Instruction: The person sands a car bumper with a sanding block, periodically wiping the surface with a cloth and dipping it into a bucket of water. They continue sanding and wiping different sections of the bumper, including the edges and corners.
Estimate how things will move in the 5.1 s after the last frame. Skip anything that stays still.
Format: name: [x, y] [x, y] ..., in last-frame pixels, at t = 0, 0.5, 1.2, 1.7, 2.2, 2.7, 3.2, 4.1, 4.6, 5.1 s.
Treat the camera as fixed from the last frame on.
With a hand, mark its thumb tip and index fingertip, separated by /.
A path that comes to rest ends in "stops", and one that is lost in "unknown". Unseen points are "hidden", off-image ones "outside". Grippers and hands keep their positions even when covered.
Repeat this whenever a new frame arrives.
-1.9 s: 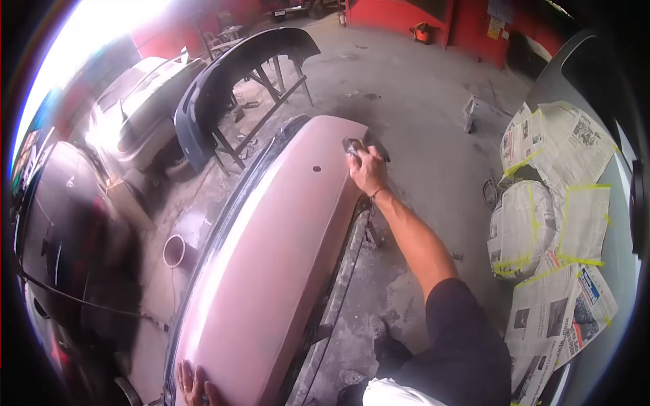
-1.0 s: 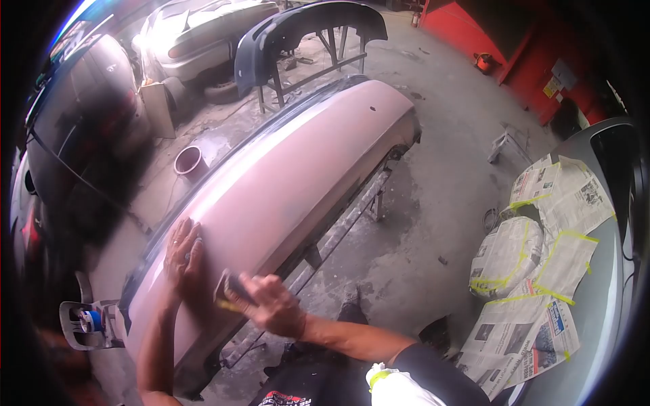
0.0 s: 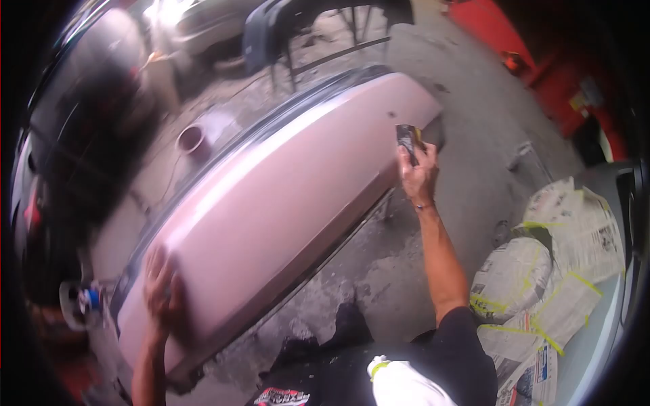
sanding block wrapped in sandpaper: [408, 139] [181, 380] [180, 360] [203, 329] [390, 239] [467, 240] [487, 197] [454, 108] [406, 136] [436, 113]
small blue cloth: [168, 291] [162, 283] [131, 327] [130, 332] [194, 356] hidden hidden [458, 91] [428, 88] [391, 87]
left hand: [176, 277]/[171, 256] [163, 290]/[164, 265] [135, 331]/[129, 310] [133, 332]/[126, 315] [188, 349]/[172, 339] [411, 155]/[400, 133] [448, 116]/[441, 102] [464, 89]/[456, 93] [396, 88]/[390, 80] [395, 92]/[392, 80]
right hand: [401, 150]/[406, 140] [198, 380]/[188, 372] [193, 361]/[175, 360] [211, 338]/[196, 333] [380, 252]/[388, 231] [462, 250]/[465, 237] [483, 200]/[485, 194] [442, 107]/[444, 98] [409, 153]/[408, 131] [431, 124]/[436, 112]

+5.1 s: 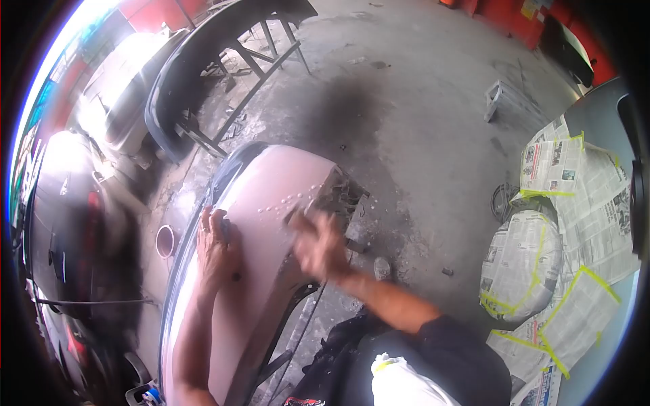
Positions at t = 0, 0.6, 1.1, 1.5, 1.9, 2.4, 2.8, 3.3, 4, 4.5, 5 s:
sanding block wrapped in sandpaper: [298, 220] [310, 205] [330, 166] [331, 152] [330, 148] [328, 170] [323, 182] [262, 284] [314, 190] [327, 170] [325, 175]
right hand: [295, 243]/[297, 220] [307, 225]/[304, 201] [324, 178]/[327, 170] [327, 162]/[333, 160] [325, 149]/[331, 156] [325, 180]/[329, 170] [320, 188]/[325, 180] [271, 299]/[254, 285] [312, 204]/[316, 192] [323, 182]/[326, 176] [321, 190]/[319, 173]

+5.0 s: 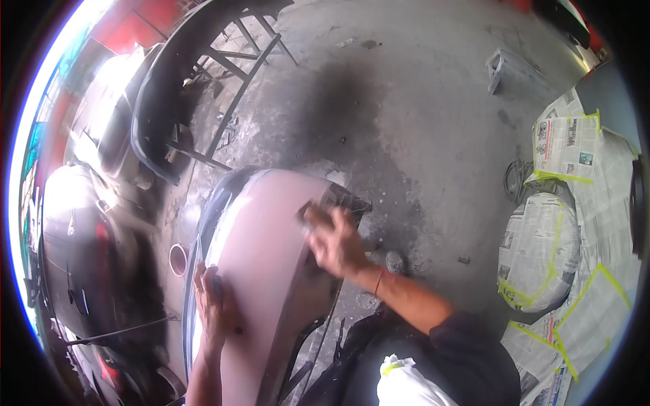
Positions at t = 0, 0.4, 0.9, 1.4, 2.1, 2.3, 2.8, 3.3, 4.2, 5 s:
sanding block wrapped in sandpaper: [313, 216] [327, 180] [318, 193] [319, 195] [304, 225] [323, 180] [310, 206] [314, 169] [322, 171] [329, 186]
small blue cloth: [217, 287] [216, 284] [218, 284] [218, 283] [203, 282] [201, 283] [203, 282] [203, 285] [203, 281] hidden
right hand: [311, 234]/[305, 214] [325, 191]/[329, 184] [315, 207]/[315, 192] [316, 211]/[316, 199] [299, 239]/[306, 225] [316, 188]/[326, 191] [306, 216]/[312, 206] [314, 180]/[319, 181] [321, 176]/[326, 178] [324, 193]/[331, 186]

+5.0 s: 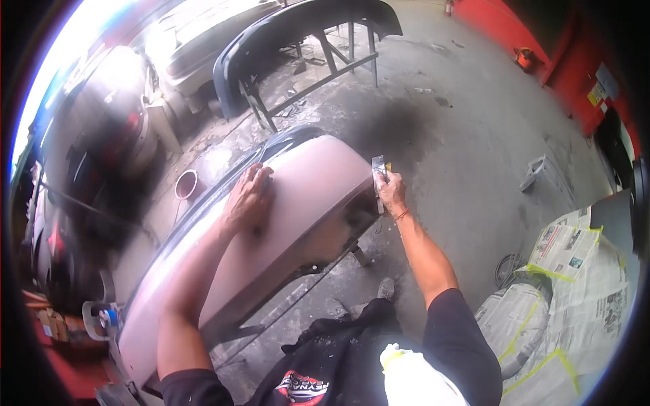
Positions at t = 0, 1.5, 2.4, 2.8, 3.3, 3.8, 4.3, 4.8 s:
sanding block wrapped in sandpaper: [381, 171] hidden hidden hidden [440, 109] [445, 113] [403, 153] [376, 178]
small blue cloth: hidden hidden [538, 29] [561, 51] [527, 83] [474, 131] [407, 184] [363, 212]
left hand: [271, 189]/[270, 173] [393, 156]/[389, 161] [544, 27]/[537, 22] [563, 46]/[557, 41] [574, 75]/[574, 73] [571, 81]/[571, 79] [402, 180]/[398, 184] [360, 210]/[352, 215]
right hand: [376, 172]/[381, 173] [440, 108]/[436, 106] [422, 101]/[419, 102] [432, 106]/[427, 104] [443, 113]/[438, 113] [447, 119]/[439, 116] [409, 158]/[405, 151] [378, 181]/[378, 180]

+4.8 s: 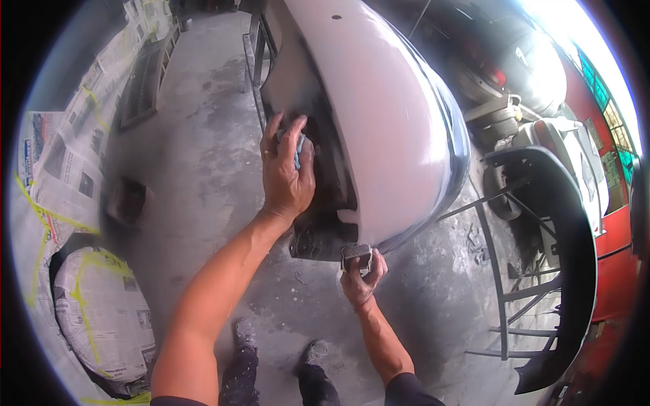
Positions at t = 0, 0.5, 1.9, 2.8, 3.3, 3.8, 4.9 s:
sanding block wrapped in sandpaper: [357, 258] [345, 140] [374, 234] [372, 224] outside outside [362, 227]
left hand: [306, 145]/[303, 120] [305, 147]/[300, 119] [304, 147]/[298, 122] [306, 151]/[294, 122] [314, 159]/[299, 122] [312, 162]/[307, 129] [304, 148]/[299, 124]
right hand: [351, 262]/[351, 256] [334, 158]/[334, 128] [356, 244]/[365, 228] [361, 242]/[362, 216] [280, 3]/outside outside [354, 241]/[350, 226]

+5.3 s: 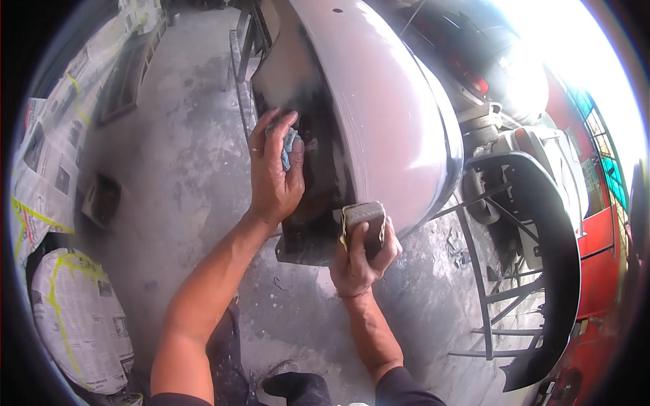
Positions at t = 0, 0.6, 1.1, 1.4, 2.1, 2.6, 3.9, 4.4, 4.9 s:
sanding block wrapped in sandpaper: [364, 225] [339, 86] outside outside [364, 152] outside [311, 28] outside outside
left hand: [299, 143]/[296, 117] [296, 152]/[286, 115] [314, 175]/[311, 137] [332, 208]/[331, 187] [284, 149]/[281, 122] [220, 95]/[225, 94] [201, 105]/[204, 100] [181, 96]/[185, 95] [167, 93]/[170, 92]
right hand: [352, 240]/[351, 224] [329, 113]/[329, 74] outside outside [350, 177]/[351, 135] outside [308, 46]/[303, 18] outside outside

